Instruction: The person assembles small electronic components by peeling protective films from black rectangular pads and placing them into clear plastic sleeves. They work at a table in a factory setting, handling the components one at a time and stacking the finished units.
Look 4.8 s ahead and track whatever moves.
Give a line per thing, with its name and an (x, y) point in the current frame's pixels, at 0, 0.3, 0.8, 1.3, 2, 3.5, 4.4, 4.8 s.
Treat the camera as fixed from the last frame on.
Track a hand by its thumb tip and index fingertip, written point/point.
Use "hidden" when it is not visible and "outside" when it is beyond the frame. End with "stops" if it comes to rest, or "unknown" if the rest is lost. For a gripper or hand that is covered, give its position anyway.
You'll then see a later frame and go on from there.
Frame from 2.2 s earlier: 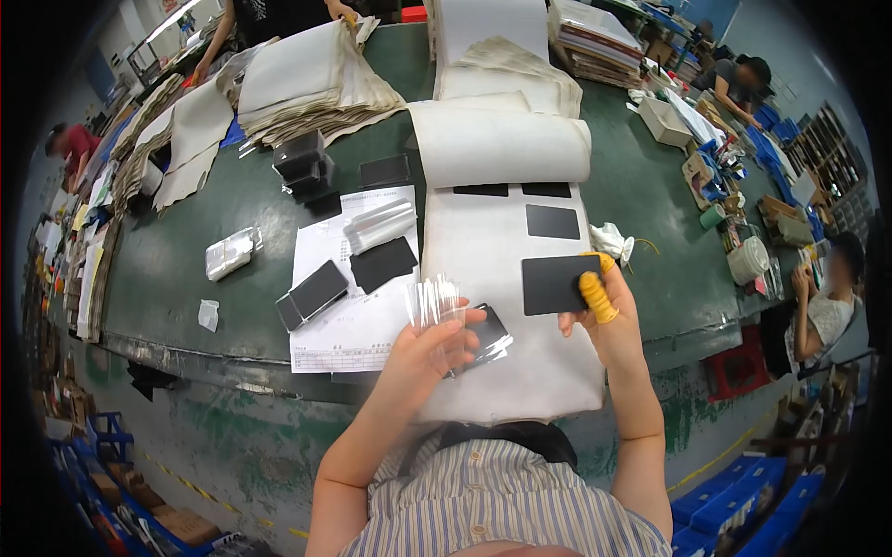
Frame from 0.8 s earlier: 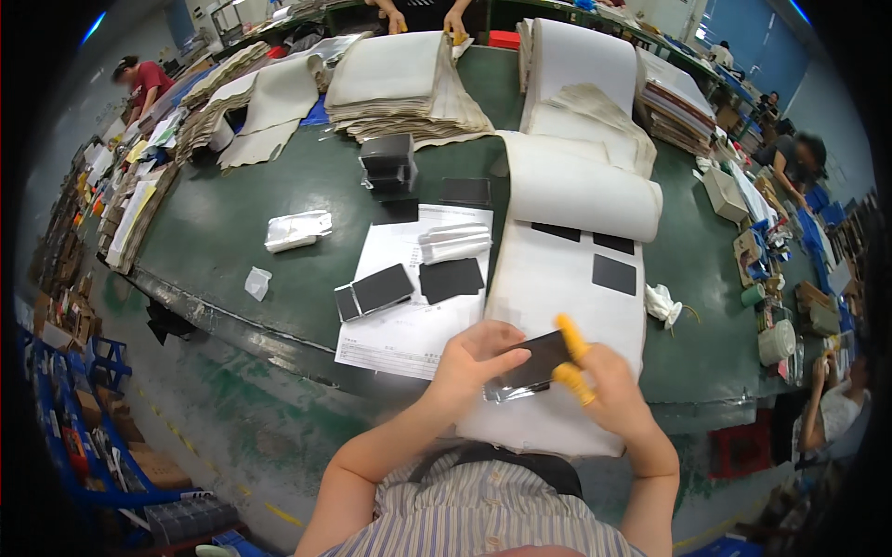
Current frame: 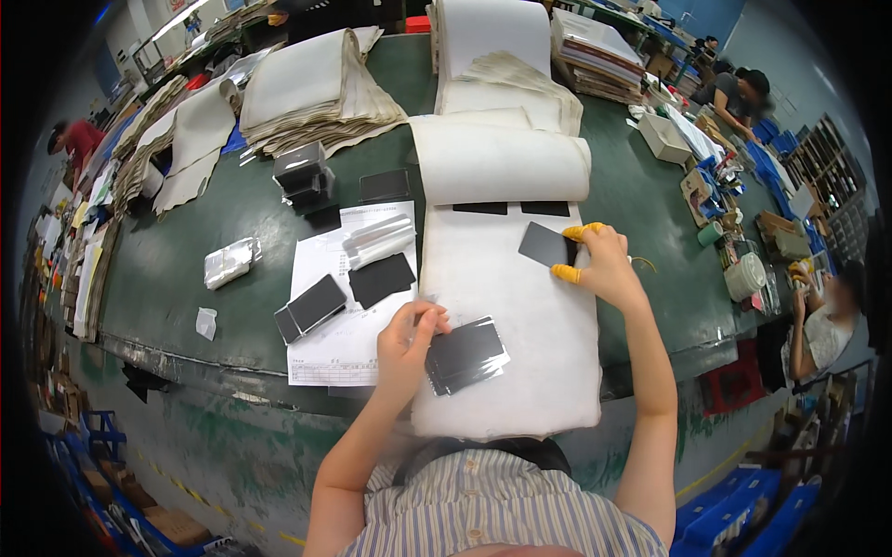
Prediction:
black rectangular pad: (548, 246) (548, 257) (527, 304) (503, 321) (538, 284) (451, 351) (493, 359) (493, 359)
black rectangular pad: (479, 207) (479, 207) (479, 207) (479, 207) (479, 207) (478, 198) (487, 204) (510, 234)
bunch of clear plastic sleeves: (428, 317) (412, 320) (433, 316) (443, 307) (448, 323) (440, 337) (402, 336) (410, 346)
left hand: (430, 313)/(441, 314) (419, 314)/(430, 314) (441, 316)/(448, 309) (469, 321)/(471, 312) (471, 329)/(466, 328) (465, 347)/(465, 333) (408, 327)/(415, 322) (411, 322)/(421, 324)
right hand: (562, 270)/(575, 233) (568, 270)/(580, 237) (558, 292)/(547, 282) (543, 337)/(527, 309) (571, 288)/(571, 254) (486, 205)/(480, 177) (513, 224)/(510, 205) (537, 231)/(524, 234)

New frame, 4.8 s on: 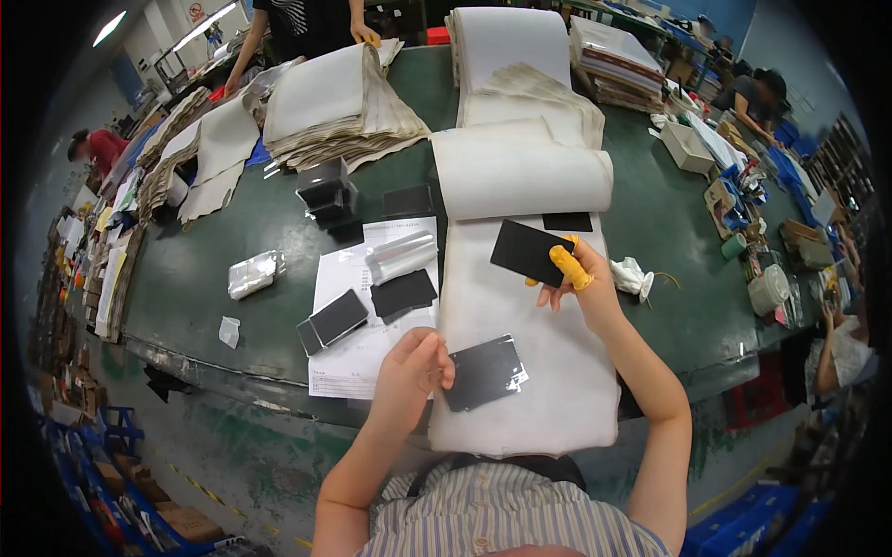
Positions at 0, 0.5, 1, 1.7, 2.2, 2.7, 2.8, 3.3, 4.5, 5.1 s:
black rectangular pad: (531, 252) (534, 332) (500, 353) (470, 369) (473, 370) (476, 366) (476, 366) (476, 366) hidden hidden
black rectangular pad: (567, 221) (567, 221) (567, 221) (569, 220) (579, 271) (571, 284) (566, 299) (556, 332) (479, 363) (481, 366)
bunch of clear plastic sleeves: (429, 362) (445, 363) (446, 366) (452, 349) (449, 349) (439, 339) (439, 343) (445, 356) (453, 358) hidden
left hand: (431, 339)/(441, 341) (473, 373)/(460, 356) (471, 373)/(468, 356) (471, 349)/(472, 324) (467, 345)/(471, 331) (447, 327)/(461, 317) (447, 330)/(459, 318) (472, 360)/(467, 334) (467, 351)/(472, 343) (403, 253)/(399, 241)
right hand: (558, 249)/(545, 252) (565, 322)/(560, 316) (519, 347)/(514, 313) (575, 235)/(577, 213) (584, 300)/(594, 259) (583, 299)/(585, 275) (583, 292)/(581, 273) (589, 315)/(597, 286) (497, 375)/(501, 326) (512, 349)/(517, 319)

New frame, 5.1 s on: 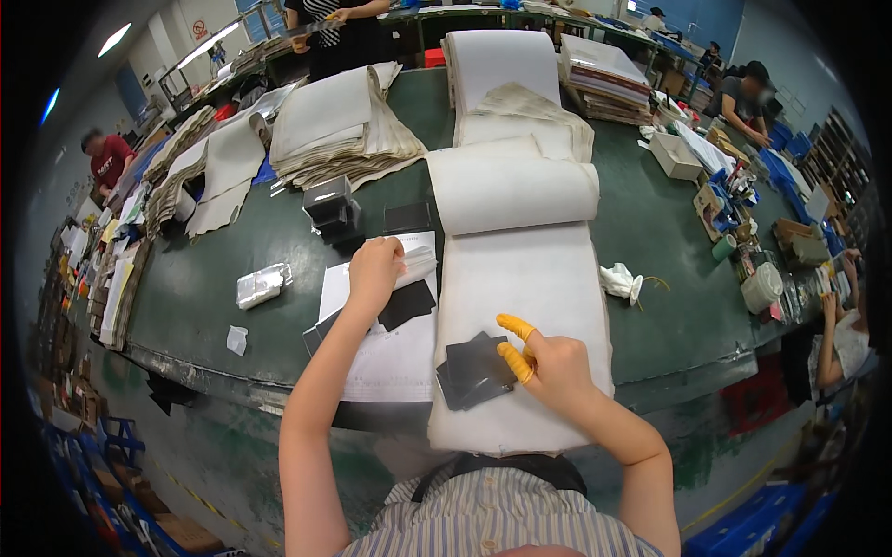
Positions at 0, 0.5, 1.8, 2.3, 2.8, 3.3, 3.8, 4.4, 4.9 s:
black rectangular pad: (479, 368) (479, 368) (477, 370) (499, 396) (498, 412) (366, 331) (339, 330) (332, 329) (332, 329)
stack of sleeved black pads: (477, 373) (477, 373) (466, 374) (493, 400) (494, 414) (364, 334) (339, 332) stops
bunch of clear plastic sleeves: (414, 259) (406, 269) (430, 403) (478, 434) (480, 447) (352, 446) (359, 435) (332, 422) (338, 415)
large white paper sheet: (520, 302) (520, 302) (520, 302) (520, 302) (520, 302) (520, 302) (520, 302) (508, 314) (538, 143)
left hand: (403, 267)/(399, 256) (397, 262)/(389, 258) (446, 410)/(439, 362) (472, 430)/(461, 431) (495, 443)/(483, 446) (363, 439)/(369, 417) (369, 424)/(383, 426) (335, 408)/(354, 409) (348, 407)/(357, 399)
right hand: (506, 351)/(509, 322) (504, 360)/(511, 342) (493, 405)/(477, 332) (510, 408)/(490, 387) (512, 419)/(500, 394) (373, 329)/(360, 313) (342, 318)/(332, 293) (518, 448)/(495, 398) (738, 217)/(748, 190)

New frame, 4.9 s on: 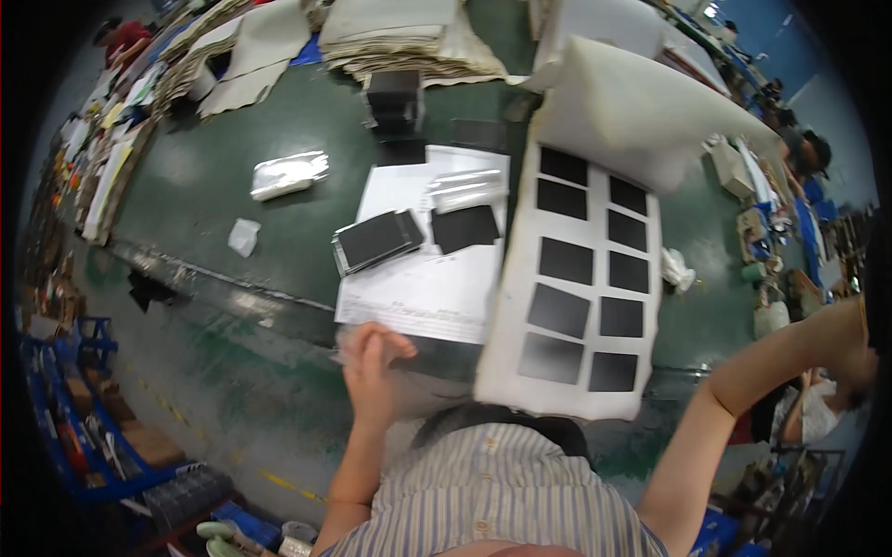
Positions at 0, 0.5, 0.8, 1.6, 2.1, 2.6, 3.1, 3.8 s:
bunch of clear plastic sleeves: (362, 345) (376, 354) (406, 356) (469, 341) (490, 342) (490, 338) (453, 314) (491, 327)
large white paper sheet: (648, 111) (605, 103) (595, 141) stops
black rectangular pad: (551, 358) (551, 358) (551, 358) (600, 347) (572, 342) (560, 350) (525, 342) (559, 361)
black rectangular pad: (559, 311) (559, 311) (559, 311) (559, 311) (559, 311) (559, 311) (559, 311) (590, 301)
left hand: (376, 338)/(388, 329) (385, 344)/(397, 336) (418, 346)/(431, 349) (505, 369)/(493, 352) (520, 368)/(514, 357) (527, 361)/(521, 338) (494, 337)/(487, 320) (519, 327)/(523, 319)
right hand: (803, 262)/(819, 247) (602, 135)/(609, 109) (580, 256)/(581, 229) (611, 350)/(609, 340) (589, 348)/(586, 325) (564, 360)/(566, 317) (568, 356)/(577, 314) (609, 297)/(609, 288)

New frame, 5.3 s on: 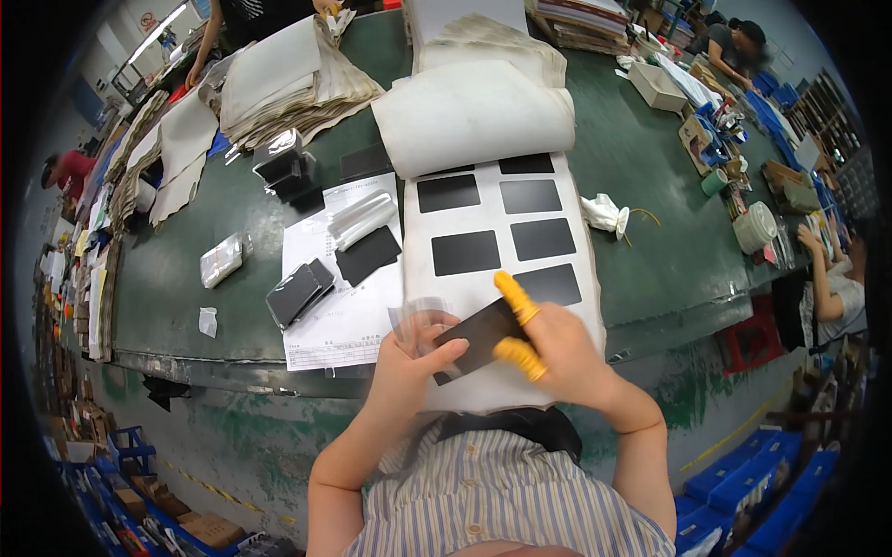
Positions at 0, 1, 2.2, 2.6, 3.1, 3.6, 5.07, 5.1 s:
black rectangular pad: hidden (556, 343) (508, 335) (480, 342) (468, 338) (468, 338) hidden hidden
black rectangular pad: (549, 287) (549, 287) (549, 287) (549, 287) (551, 300) (567, 277) (440, 353) (440, 353)
left hand: (465, 347)/(455, 325) (440, 321)/(449, 314) (479, 347)/(466, 330) (464, 343)/(451, 325) (434, 316)/(440, 308) (452, 326)/(462, 327) (448, 339)/(439, 319) (448, 339)/(439, 319)
right hand: (493, 363)/(502, 294) (580, 340)/(581, 327) (526, 348)/(535, 306) (537, 346)/(544, 285) (571, 322)/(582, 286) (577, 286)/(590, 274) (501, 345)/(498, 312) (498, 351)/(493, 320)

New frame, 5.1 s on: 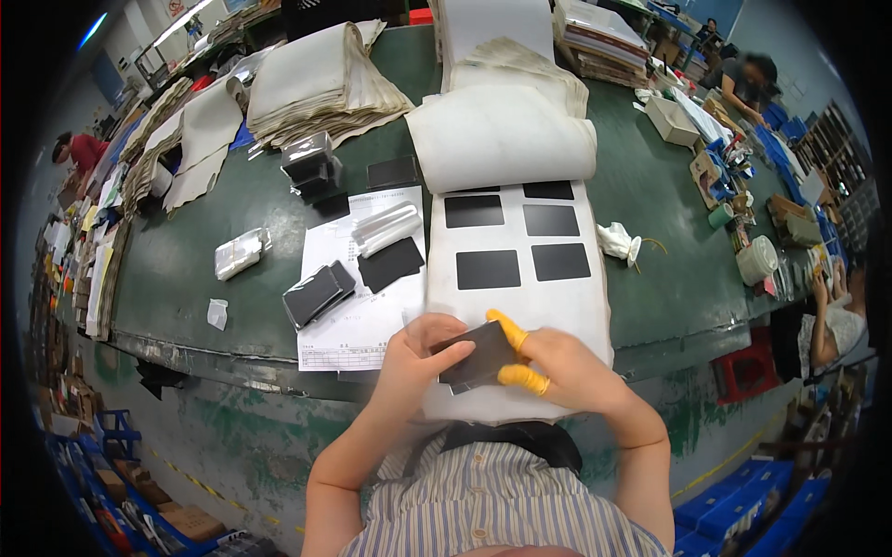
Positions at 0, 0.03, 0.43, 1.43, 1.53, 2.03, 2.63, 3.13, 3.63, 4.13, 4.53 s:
bunch of clear plastic sleeves: (432, 331) (432, 331) (427, 326) (425, 330) (429, 332) (429, 331) (450, 329) (423, 316) (416, 323) (446, 318) (453, 336)
black rectangular pad: (488, 269) (488, 269) (488, 268) (526, 294) (522, 301) (478, 335) (480, 347) stops
black rectangular pad: (560, 262) (560, 262) (560, 262) (560, 262) (560, 262) (560, 262) (560, 262) (560, 264) (556, 267) (546, 275) (532, 281)
left hand: (468, 349)/(460, 330) (467, 349)/(460, 330) (445, 319)/(450, 315) (462, 344)/(450, 328) (468, 347)/(455, 330) (466, 340)/(461, 320) (467, 323)/(469, 316) (424, 300)/(441, 300) (418, 308)/(434, 306) (452, 315)/(458, 309) (478, 346)/(468, 319)
right hand: (519, 357)/(517, 326) (514, 364)/(511, 333) (514, 296)/(509, 238) (557, 281)/(551, 262) (554, 287)/(548, 265) (494, 331)/(489, 287) (577, 284)/(584, 239) (575, 288)/(583, 247) (583, 305)/(578, 267) (572, 274)/(563, 256) (566, 290)/(555, 258)

